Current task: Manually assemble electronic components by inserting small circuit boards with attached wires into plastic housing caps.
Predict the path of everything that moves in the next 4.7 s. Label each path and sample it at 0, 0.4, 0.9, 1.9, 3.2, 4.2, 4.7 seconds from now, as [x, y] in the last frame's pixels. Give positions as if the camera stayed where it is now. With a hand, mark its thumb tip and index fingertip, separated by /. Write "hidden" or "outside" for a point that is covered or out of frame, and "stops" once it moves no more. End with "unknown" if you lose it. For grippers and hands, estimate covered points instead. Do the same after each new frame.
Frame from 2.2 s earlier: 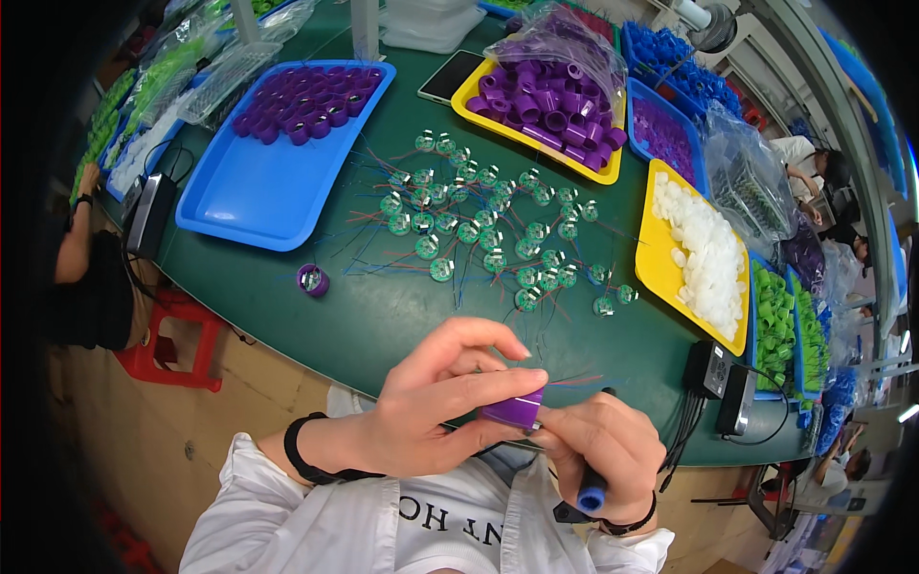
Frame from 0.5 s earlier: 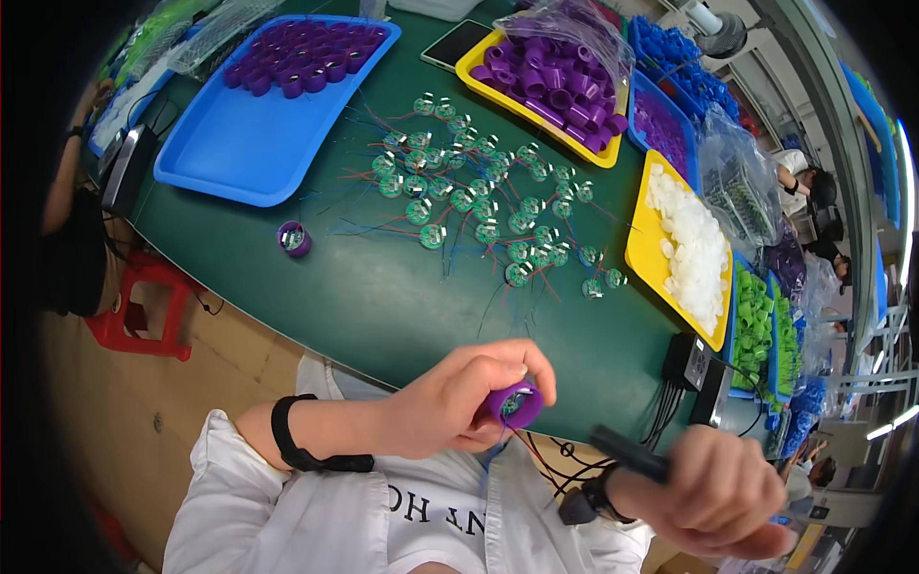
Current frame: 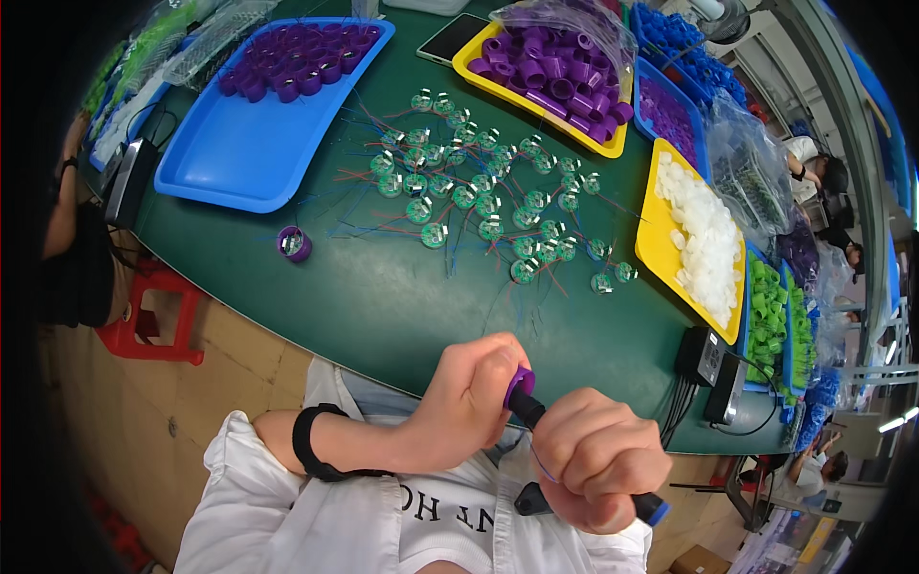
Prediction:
black rod tool with blue end: [589, 459] [622, 405] [648, 402] [619, 474] [621, 470] [672, 451] [644, 442]
purple plastic housing cap: [518, 386] [505, 342] [520, 404] [521, 403] [534, 407] [502, 387] [511, 397]
left hand: [511, 348]/[517, 392] [519, 332]/[530, 345] [532, 395]/[508, 375] [524, 359]/[540, 407] [527, 360]/[540, 401] [533, 403]/[516, 355] [530, 401]/[510, 376]
right hand: [603, 515]/[593, 490] [719, 434]/[666, 447] [747, 382]/[699, 418] [719, 542]/[660, 526] [657, 500]/[624, 496] [748, 489]/[696, 492] [711, 463]/[672, 475]

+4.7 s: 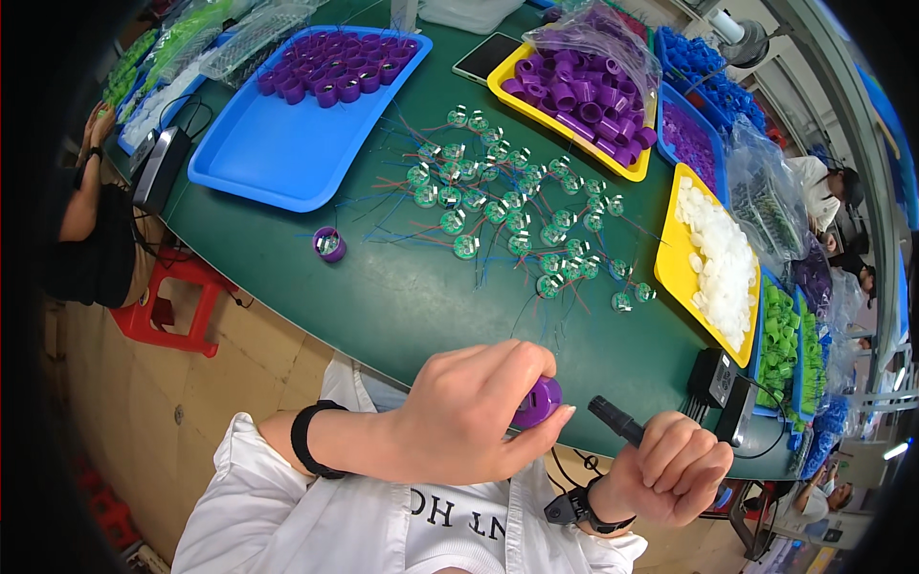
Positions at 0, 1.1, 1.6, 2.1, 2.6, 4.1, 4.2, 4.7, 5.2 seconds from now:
black rod tool with blue end: [658, 451] [518, 387] [487, 393] [510, 400] [508, 383] [587, 425] [587, 425] [664, 432] [682, 349]
purple plastic housing cap: [536, 402] [468, 377] [466, 371] [468, 376] [474, 376] [480, 401] [486, 406] [397, 347] [340, 256]
left hand: [553, 407]/[537, 381] [455, 401]/[468, 359] [463, 395]/[469, 358] [463, 394]/[472, 359] [468, 396]/[474, 358] [488, 408]/[449, 393] [493, 414]/[451, 399] [409, 365]/[409, 328] [336, 279]/[303, 261]
right hand: [721, 471]/[682, 484] [516, 393]/[536, 413] [448, 391]/[484, 405] [498, 412]/[524, 425] [480, 379]/[509, 401] [612, 428]/[609, 442] [603, 427]/[602, 442] [690, 437]/[676, 454] [653, 327]/[665, 336]

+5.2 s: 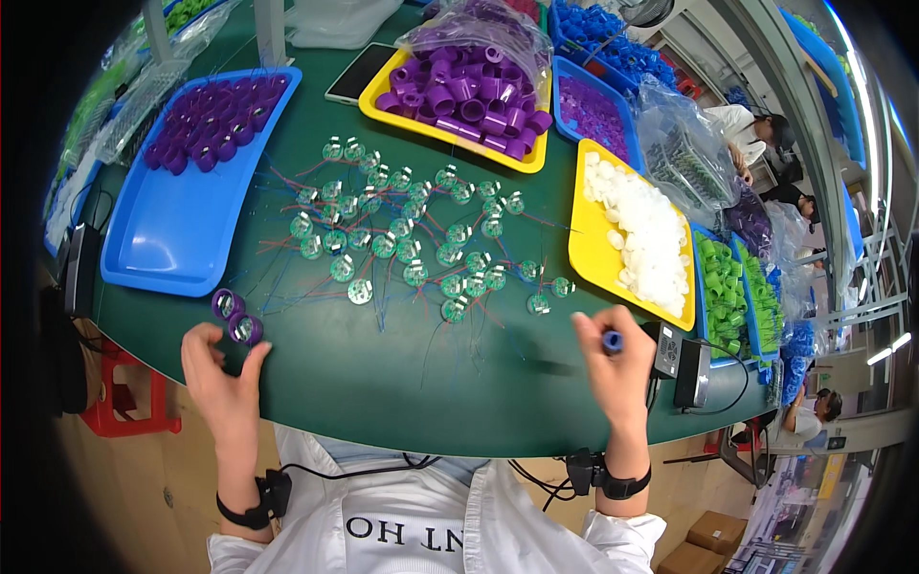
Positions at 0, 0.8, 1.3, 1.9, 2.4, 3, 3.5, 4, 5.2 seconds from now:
black rod tool with blue end: [613, 343] [582, 368] [625, 401] [579, 439] [573, 439] [546, 411] [563, 413] [557, 410] [577, 509]
purple plastic housing cap: hidden hidden [446, 244] [461, 389] [477, 428] [518, 460] [537, 471] [523, 449] [469, 441]
round green wired circuit board: [538, 304] [538, 345] [581, 364] [502, 402] [509, 425] hidden hidden hidden [465, 442]
left hand: [253, 349]/[217, 342] [452, 107]/[434, 83] [434, 207]/[460, 207] [468, 421]/[452, 392] [489, 456]/[495, 416] [521, 457]/[512, 428] [511, 464]/[510, 430] [527, 445]/[514, 418] [463, 408]/[486, 442]
right hand: [576, 326]/[591, 333] [559, 363]/[555, 359] [583, 383]/[595, 376] [512, 426]/[525, 406] [499, 439]/[506, 419] [523, 444]/[525, 434] [510, 447]/[504, 437] [553, 425]/[520, 412] outside/[628, 555]

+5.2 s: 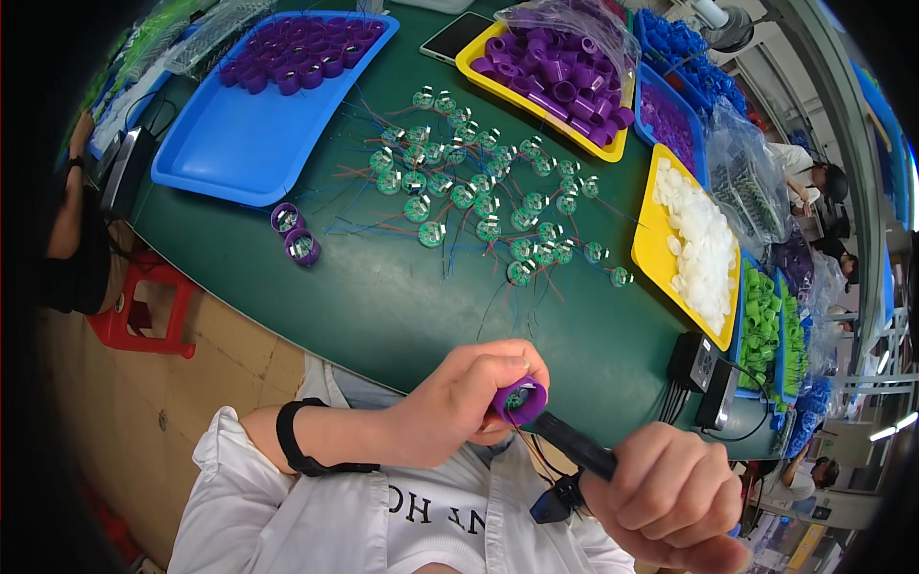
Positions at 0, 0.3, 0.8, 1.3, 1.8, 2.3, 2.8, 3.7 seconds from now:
black rod tool with blue end: [632, 476] [592, 464] [578, 397] [642, 412] [659, 323] [644, 303] [656, 304] [648, 378]
purple plastic housing cap: [520, 399] [520, 400] [506, 357] [498, 369] [322, 279] [328, 259] stops
round green wired circuit board: [517, 399] hidden hidden hidden [321, 278] [327, 259] stops
round green wired circuit board: [620, 277] [620, 277] [620, 277] [620, 277] [620, 277] [620, 277] [618, 278] [618, 342]
left hand: [525, 361]/[537, 404] [517, 357]/[524, 403] [499, 325]/[506, 358] [505, 371]/[476, 344] [327, 295]/[310, 252] [440, 99]/[450, 63] [484, 82]/[481, 64] [499, 372]/[518, 316]
right hand: outside/[670, 534] [628, 527]/[610, 500] [617, 424]/[602, 429] [733, 408]/[689, 439] [649, 306]/[654, 298] [647, 302]/[637, 283] [632, 299]/[627, 288] [621, 361]/[629, 354]

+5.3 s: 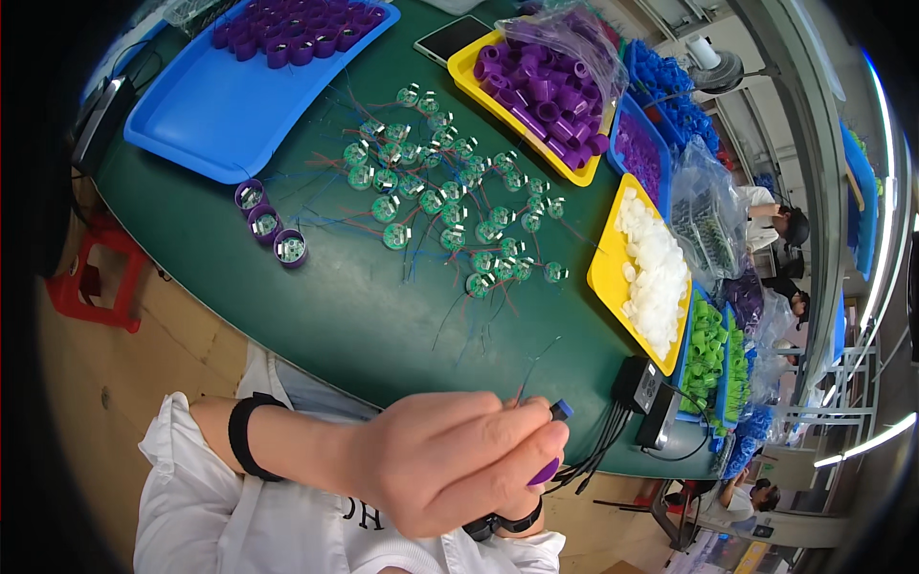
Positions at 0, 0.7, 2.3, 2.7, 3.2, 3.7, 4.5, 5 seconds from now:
black rod tool with blue end: [554, 415] hidden [507, 430] [606, 505] [550, 482] [541, 470] [561, 443] [580, 445]
purple plastic housing cap: [543, 468] [539, 436] [483, 365] [463, 387] [469, 408] [470, 408] [452, 350] [435, 383]
round green wired circuit board: hidden hidden hidden [466, 390] hidden hidden [452, 353] [392, 327]
left hand: [542, 465]/[546, 412] [542, 448]/[542, 405] [490, 385]/[507, 333] [462, 352]/[484, 385] [467, 364]/[479, 406] [463, 367]/[480, 406] [458, 313]/[470, 362] [447, 381]/[433, 353]
right hand: [525, 441]/[506, 426] [532, 427]/[503, 389] [535, 379]/[487, 370] [726, 544]/[656, 549] [656, 546]/[574, 530] [646, 538]/[562, 522] [667, 506]/[612, 500] [633, 452]/[589, 470]

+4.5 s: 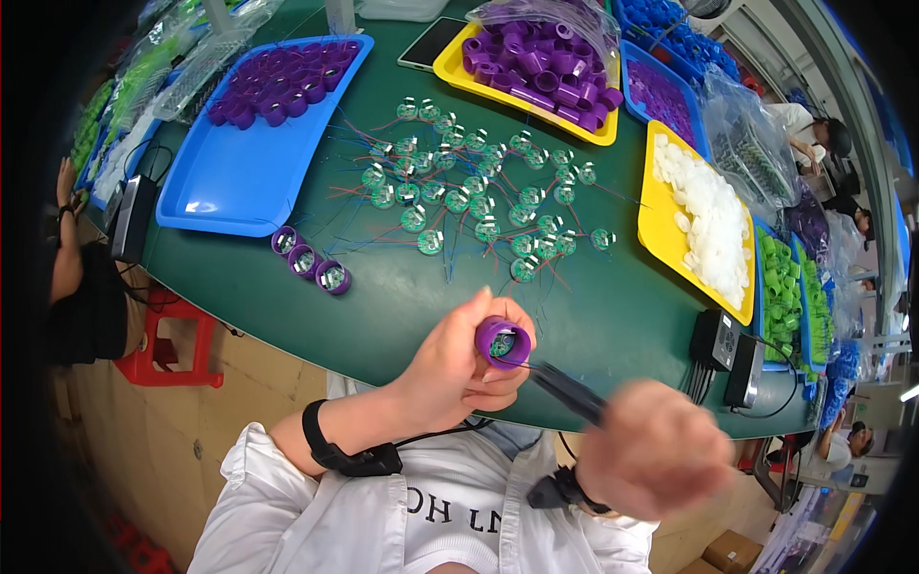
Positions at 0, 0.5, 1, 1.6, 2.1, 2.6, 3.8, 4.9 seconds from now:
black rod tool with blue end: [617, 423] [648, 423] [658, 297] [634, 287] [664, 335] [629, 332] [620, 453] [630, 407]
purple plastic housing cap: [503, 342] [489, 377] [400, 318] [381, 294] stops
round green wired circuit board: [501, 344] [445, 330] [400, 318] [381, 294] stops
purple plastic housing cap: hidden hidden hidden hidden hidden [505, 185] [553, 395] [608, 447]
round green wired circuit board: [602, 238] [602, 238] [602, 238] [619, 275] [622, 311] [621, 317] [576, 400] hidden
left hand: [502, 304]/[523, 350] [501, 374]/[477, 348] [397, 337]/[381, 309] [485, 96]/[482, 72] [502, 92]/[500, 73] [479, 119]/[548, 151] [558, 387]/[569, 372] [608, 454]/[616, 414]
right hand: [733, 486]/[679, 482] [702, 424]/[661, 448] [644, 281]/[646, 262] [641, 293]/[631, 286] [638, 331]/[632, 322] [636, 340]/[628, 322] [586, 435]/[585, 411] [595, 433]/[590, 424]

